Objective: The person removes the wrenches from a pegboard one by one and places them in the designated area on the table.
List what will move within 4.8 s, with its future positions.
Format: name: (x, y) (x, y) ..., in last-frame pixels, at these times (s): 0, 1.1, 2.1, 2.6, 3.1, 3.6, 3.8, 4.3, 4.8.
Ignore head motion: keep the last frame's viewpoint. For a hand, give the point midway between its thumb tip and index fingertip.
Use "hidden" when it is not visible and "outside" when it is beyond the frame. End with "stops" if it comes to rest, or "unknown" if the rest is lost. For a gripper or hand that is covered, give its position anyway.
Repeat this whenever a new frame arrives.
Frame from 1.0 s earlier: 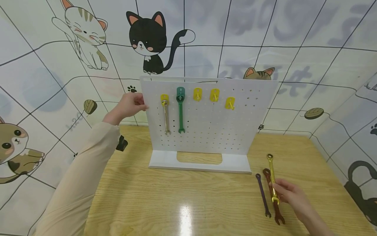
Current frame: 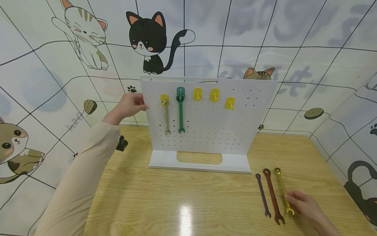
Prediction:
right hand: (287, 195) (288, 199) (288, 198) (281, 187) (266, 173) (257, 162) (252, 158) (239, 152) (229, 146)

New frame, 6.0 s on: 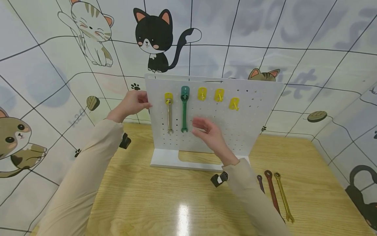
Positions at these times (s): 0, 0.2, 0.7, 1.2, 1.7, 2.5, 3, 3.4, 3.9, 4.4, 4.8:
green wrench: (184, 113) (184, 113) (184, 113) (182, 115) (181, 117) (182, 125) (183, 125) (184, 122) (189, 133) (193, 149) (201, 156)
right hand: (195, 125) (193, 121) (188, 115) (185, 116) (183, 124) (183, 132) (184, 132) (184, 128) (190, 140) (195, 155) (203, 163)

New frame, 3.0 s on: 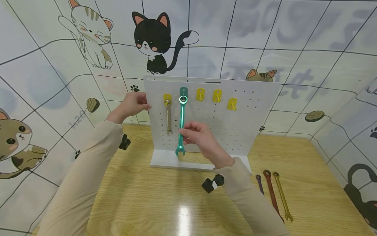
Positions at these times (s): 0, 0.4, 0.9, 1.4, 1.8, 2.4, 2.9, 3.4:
green wrench: (182, 126) (182, 122) (187, 134) (192, 149) (199, 156) (220, 168) (244, 174) (265, 184)
right hand: (182, 132) (183, 128) (188, 139) (193, 154) (201, 163) (221, 173) (245, 178) (266, 187)

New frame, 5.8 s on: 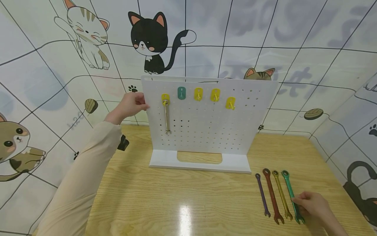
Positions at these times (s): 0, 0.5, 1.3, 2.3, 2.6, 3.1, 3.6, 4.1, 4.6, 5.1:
green wrench: (293, 197) (280, 191) stops
right hand: (297, 201) (296, 195) (275, 177) (245, 155) (235, 150) (217, 144) (199, 140) (182, 132) (171, 120) (168, 114)

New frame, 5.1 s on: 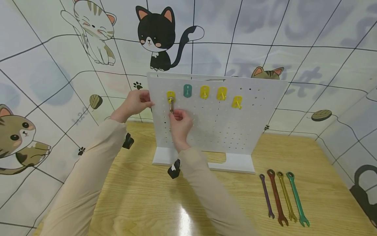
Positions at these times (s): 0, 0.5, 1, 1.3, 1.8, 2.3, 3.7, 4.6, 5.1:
silver wrench: (172, 115) (172, 115) (171, 116) (170, 120) (170, 127) (169, 129) (193, 144) (226, 158) (244, 165)
right hand: (173, 112) (173, 111) (174, 114) (172, 117) (171, 122) (170, 121) (194, 137) (227, 152) (246, 159)

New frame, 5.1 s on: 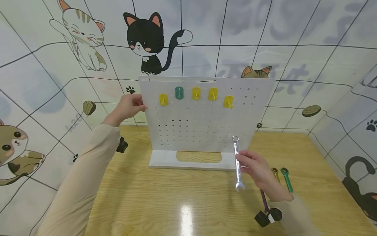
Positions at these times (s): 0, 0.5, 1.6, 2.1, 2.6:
silver wrench: (237, 163) (261, 176) hidden (304, 194) (302, 193)
right hand: (239, 157) (262, 168) unknown

